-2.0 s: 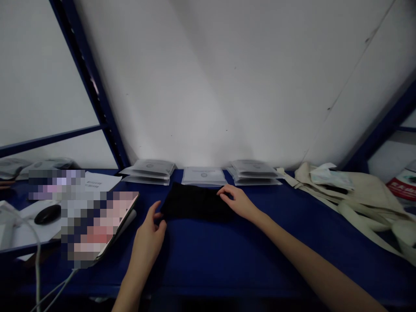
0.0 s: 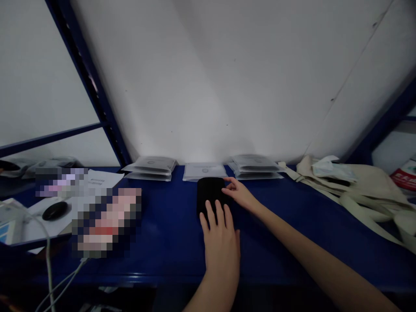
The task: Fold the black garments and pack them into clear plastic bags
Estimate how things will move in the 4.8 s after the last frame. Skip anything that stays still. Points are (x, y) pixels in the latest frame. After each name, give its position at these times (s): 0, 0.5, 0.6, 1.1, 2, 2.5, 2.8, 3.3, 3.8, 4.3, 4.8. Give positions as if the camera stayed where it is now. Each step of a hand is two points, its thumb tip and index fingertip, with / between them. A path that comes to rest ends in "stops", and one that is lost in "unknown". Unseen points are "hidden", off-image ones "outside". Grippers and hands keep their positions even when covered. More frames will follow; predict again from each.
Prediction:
black garment: (213, 196) (210, 197) (210, 196) (212, 195) (212, 196) (206, 190) (205, 188) (201, 183) (202, 183) (206, 178) (201, 180)
left hand: (232, 230)/(228, 207) (221, 233)/(218, 210) (214, 228)/(213, 208) (206, 197)/(203, 201) (202, 188)/(199, 186) (196, 181)/(198, 181) (192, 186)/(197, 180) (191, 188)/(196, 174) (194, 190)/(197, 177) (194, 192)/(197, 178) (186, 188)/(191, 180)
right hand: (222, 189)/(221, 181) (227, 195)/(214, 181) (227, 197)/(212, 182) (219, 190)/(216, 190) (222, 182)/(222, 174) (208, 183)/(208, 181) (210, 182)/(209, 176) (205, 174)/(204, 170) (198, 173)/(196, 171) (198, 190)/(197, 179) (203, 185)/(198, 175)

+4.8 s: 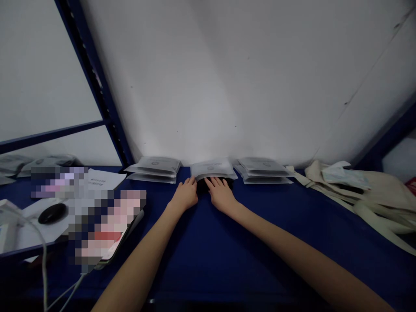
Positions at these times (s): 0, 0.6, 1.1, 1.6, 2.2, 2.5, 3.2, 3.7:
black garment: (208, 184) hidden hidden hidden (215, 186) (218, 184) hidden hidden
clear plastic bag: (213, 169) (211, 168) (212, 168) (214, 176) (215, 180) (215, 180) (210, 176) (208, 175)
left hand: (193, 191)/(198, 183) (194, 192)/(201, 177) (194, 189)/(197, 180) (194, 183)/(196, 185) (196, 184)/(192, 189) (200, 184)/(196, 191) (196, 181)/(190, 184) (183, 174)/(185, 179)
right hand: (210, 189)/(205, 178) (207, 177)/(201, 168) (204, 174)/(201, 169) (205, 187)/(203, 177) (196, 194)/(192, 200) (198, 186)/(193, 197) (215, 181)/(217, 184) (232, 176)/(234, 179)

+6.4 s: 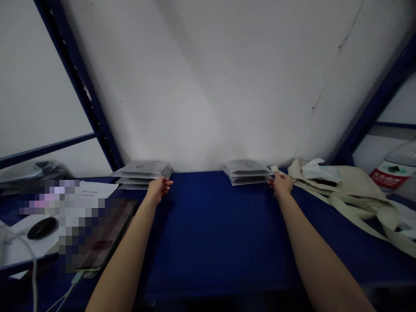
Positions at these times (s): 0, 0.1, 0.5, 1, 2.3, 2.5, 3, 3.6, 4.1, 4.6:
clear plastic bag: (248, 166) (243, 167) (221, 172) (206, 174) (214, 174) (212, 175) (208, 173) (207, 172) (205, 174) (199, 178)
left hand: (164, 177)/(168, 180) (163, 177)/(167, 178) (178, 180)/(181, 184) (209, 189)/(214, 192) (191, 178)/(188, 183) (189, 181)/(186, 185) (194, 190)/(194, 185) (196, 189)/(196, 176) (194, 191)/(197, 177) (190, 192)/(194, 180)

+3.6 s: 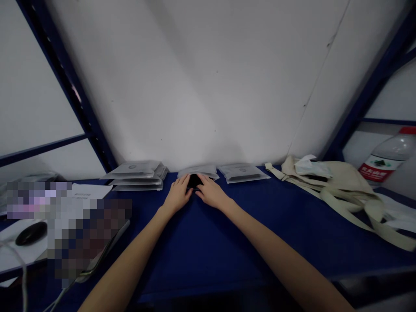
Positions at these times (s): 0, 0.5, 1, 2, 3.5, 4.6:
clear plastic bag: (198, 171) (196, 173) (189, 178) stops
black garment: (194, 181) (195, 183) (202, 182) (204, 197) (196, 208) (204, 225)
left hand: (191, 188)/(191, 175) (189, 190)/(192, 177) (185, 191)/(189, 179) (192, 190)/(198, 183) (177, 194)/(177, 193) (171, 278)/(175, 286)
right hand: (196, 192)/(196, 188) (204, 188)/(199, 187) (212, 180)/(210, 174) (228, 188)/(223, 190) (210, 194)/(208, 195) (259, 209)/(265, 218)

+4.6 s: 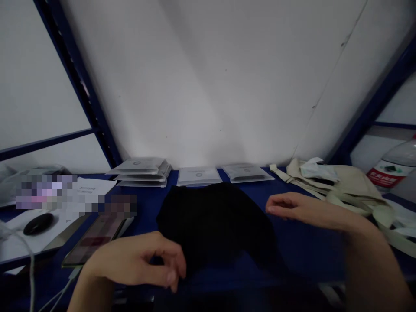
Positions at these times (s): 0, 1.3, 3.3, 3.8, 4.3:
black garment: (211, 224) (205, 230) (203, 253) (203, 251) (203, 248)
left hand: (179, 275)/(181, 283) (185, 198)/(180, 188) unknown
right hand: (266, 210)/(272, 219) (234, 197)/(232, 188) (253, 300)/(247, 296) unknown

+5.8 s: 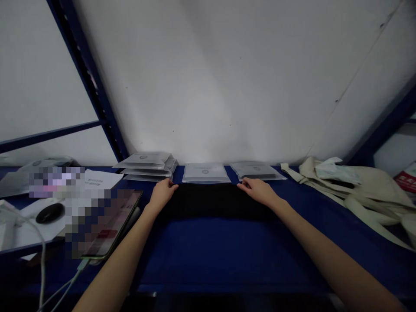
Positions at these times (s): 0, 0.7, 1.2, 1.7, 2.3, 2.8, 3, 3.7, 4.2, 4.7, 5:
black garment: (209, 201) (218, 202) (220, 196) (219, 196) (215, 195) (203, 195) (203, 194) (202, 197) (206, 196) (207, 191) (206, 191)
left hand: (176, 185)/(173, 186) (172, 200)/(170, 196) (180, 192)/(175, 188) (176, 201)/(173, 195) (177, 199)/(181, 185) (177, 198)/(179, 186) (178, 194)/(173, 193) (179, 205)/(173, 209) (178, 191)/(174, 189) (201, 189)/(206, 186) (211, 206)/(223, 203)
right hand: (239, 184)/(244, 190) (276, 212)/(287, 210) (272, 190)/(273, 190) (271, 188)/(273, 193) (245, 172)/(247, 181) (208, 204)/(213, 209) (216, 197)/(211, 194) (212, 216)/(203, 204) (226, 198)/(217, 196) (214, 218)/(204, 211) (224, 207)/(217, 209)

